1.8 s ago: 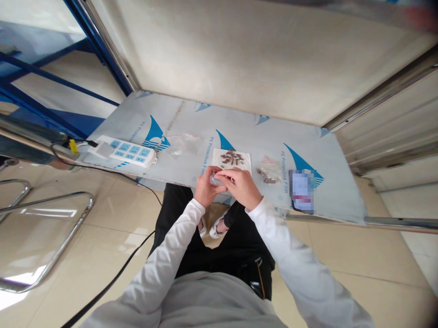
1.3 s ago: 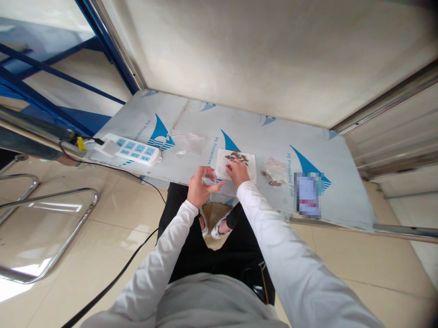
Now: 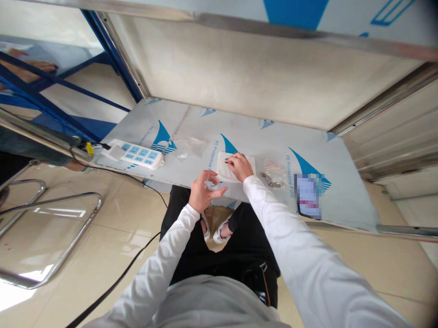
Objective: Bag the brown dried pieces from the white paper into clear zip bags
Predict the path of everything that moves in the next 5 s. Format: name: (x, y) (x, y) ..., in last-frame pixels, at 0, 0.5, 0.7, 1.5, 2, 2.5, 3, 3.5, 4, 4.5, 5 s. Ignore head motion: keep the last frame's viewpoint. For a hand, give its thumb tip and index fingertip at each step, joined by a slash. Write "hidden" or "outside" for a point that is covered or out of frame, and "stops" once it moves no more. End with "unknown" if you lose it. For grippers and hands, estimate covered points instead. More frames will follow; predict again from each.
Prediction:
clear zip bag: (213, 186) (226, 186) (231, 188) (242, 192) (242, 196) (245, 197) (249, 203) (243, 200) (275, 174) stops
clear zip bag: hidden hidden hidden hidden hidden hidden hidden hidden hidden (197, 148) (217, 180)
left hand: (227, 188)/(216, 176) (243, 191)/(230, 173) (241, 193)/(231, 174) (238, 181)/(235, 179) (239, 185)/(238, 183) (244, 190)/(241, 189) (250, 196)/(247, 194) (249, 194)/(246, 194) (190, 160)/(185, 154) (198, 154)/(198, 152) (213, 184)/(214, 176)
right hand: (228, 164)/(226, 164) (226, 189)/(224, 189) (239, 185)/(238, 188) (251, 185)/(249, 187) (244, 188)/(243, 188) (250, 192)/(248, 191) (255, 197)/(251, 197) (250, 197)/(248, 196) (282, 165)/(290, 164) (264, 182)/(265, 176) (222, 171)/(221, 169)

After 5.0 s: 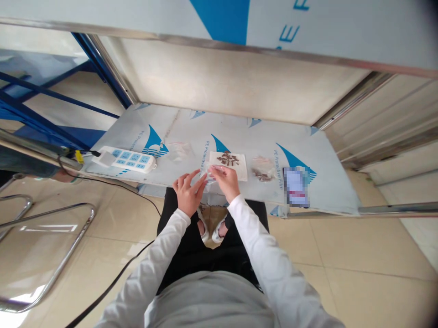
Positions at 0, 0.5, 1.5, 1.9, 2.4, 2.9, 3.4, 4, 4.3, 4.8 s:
clear zip bag: (208, 178) (215, 199) (216, 208) (203, 209) (197, 202) (201, 186) (224, 188) (209, 188) stops
brown dried piece: hidden hidden hidden hidden (227, 151) (232, 143) hidden hidden hidden hidden
left hand: (205, 182)/(205, 175) (217, 190)/(216, 194) (223, 220)/(220, 192) (209, 209)/(205, 200) (205, 203)/(201, 194) (209, 186)/(204, 177) (231, 187)/(227, 179) (217, 187)/(211, 182) stops
right hand: (212, 169)/(211, 167) (215, 202)/(216, 192) (220, 209)/(224, 220) (230, 154)/(225, 151) (228, 154)/(226, 152) (228, 147)/(228, 147) (222, 184)/(218, 185) (237, 160)/(232, 158) stops

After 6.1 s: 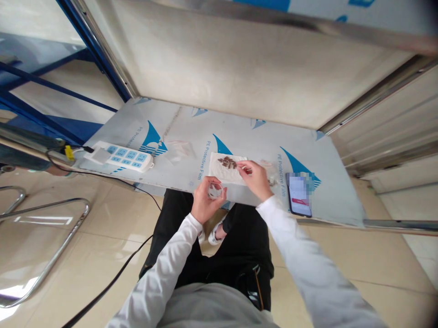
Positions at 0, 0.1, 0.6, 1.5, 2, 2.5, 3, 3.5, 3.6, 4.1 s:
clear zip bag: (215, 191) (216, 190) (216, 188) (245, 227) (239, 230) (239, 219) (242, 226) (235, 219) (234, 216) (264, 178)
left hand: (224, 191)/(219, 185) (224, 190)/(218, 184) (225, 190)/(220, 182) (227, 197)/(225, 198) (229, 204)/(227, 202) (233, 204)/(230, 204) (236, 207)/(234, 208) (233, 207)/(233, 208) (229, 205)/(228, 208) (196, 165)/(198, 167)
right hand: (238, 171)/(234, 166) (240, 168)/(236, 164) (227, 178)/(226, 175) (240, 205)/(236, 198) (234, 208)/(232, 210) (238, 205)/(236, 203) (243, 210)/(240, 210) (241, 208)/(240, 209) (239, 207)/(237, 205) (266, 168)/(265, 168)

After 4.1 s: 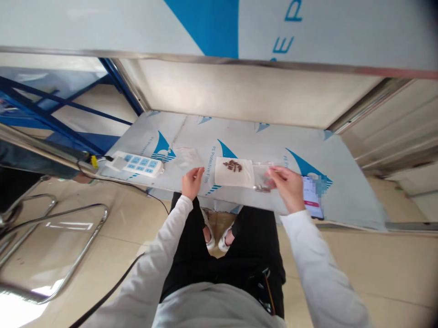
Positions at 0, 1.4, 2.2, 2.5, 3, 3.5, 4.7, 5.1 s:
clear zip bag: hidden (224, 208) (226, 215) (229, 200) (217, 196) (217, 194) (217, 189) (213, 190)
left hand: (201, 169)/(203, 171) (228, 202)/(224, 209) (235, 225)/(230, 199) (237, 206)/(230, 196) (227, 201)/(220, 188) (228, 199)/(221, 185) (229, 191)/(222, 181) (225, 193)/(218, 182)
right hand: (267, 169)/(268, 169) (225, 214)/(226, 203) (231, 212)/(229, 221) (237, 191)/(236, 198) (238, 169)/(233, 169) (238, 168)/(237, 169) (233, 173)/(231, 172) (234, 169)/(232, 168)

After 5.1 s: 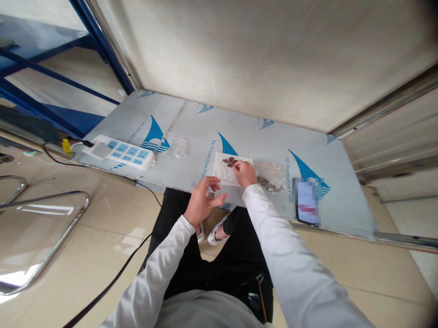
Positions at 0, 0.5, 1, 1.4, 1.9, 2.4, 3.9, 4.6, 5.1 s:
clear zip bag: (212, 191) (216, 191) (219, 194) (213, 195) (213, 192) (226, 197) (235, 218) (240, 221) (247, 209)
brown dried piece: (234, 167) (228, 183) (221, 188) hidden hidden hidden hidden hidden hidden
left hand: (225, 196)/(218, 183) (230, 197)/(222, 183) (234, 200)/(226, 185) (226, 199)/(219, 186) (228, 196)/(220, 183) (242, 208)/(234, 189) (236, 211)/(233, 210) (253, 216)/(249, 214) (218, 181)/(224, 188)
right hand: (234, 168)/(232, 166) (233, 186)/(228, 181) (230, 189)/(225, 187) (237, 164)/(233, 161) (238, 163)/(236, 159) (228, 211)/(229, 203) (248, 214)/(245, 213) (253, 216)/(250, 214) (261, 199)/(258, 191)

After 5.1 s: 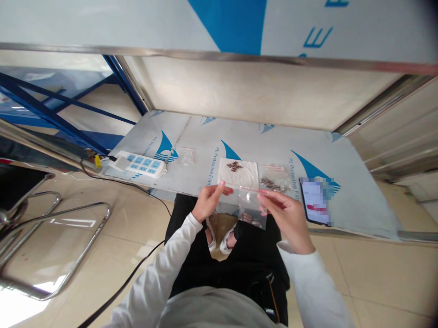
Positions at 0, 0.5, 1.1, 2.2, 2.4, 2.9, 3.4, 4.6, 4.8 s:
clear zip bag: (252, 207) (274, 178) stops
clear zip bag: (187, 156) (188, 156) (232, 207) (229, 210) (222, 207) (217, 215) (214, 213) (214, 211) (215, 205)
left hand: (222, 182)/(229, 189) (195, 162)/(192, 159) (229, 199)/(227, 195) (235, 216)/(235, 195) (231, 211)/(225, 203) (226, 220)/(222, 211) (224, 218)/(220, 211) (224, 214)/(220, 208) (225, 208)/(222, 201)
right hand: (262, 195)/(260, 189) (281, 173)/(293, 167) (234, 198)/(233, 201) (232, 213)/(227, 213) (241, 181)/(237, 181) (240, 167)/(236, 166) (235, 166)/(234, 165) stops

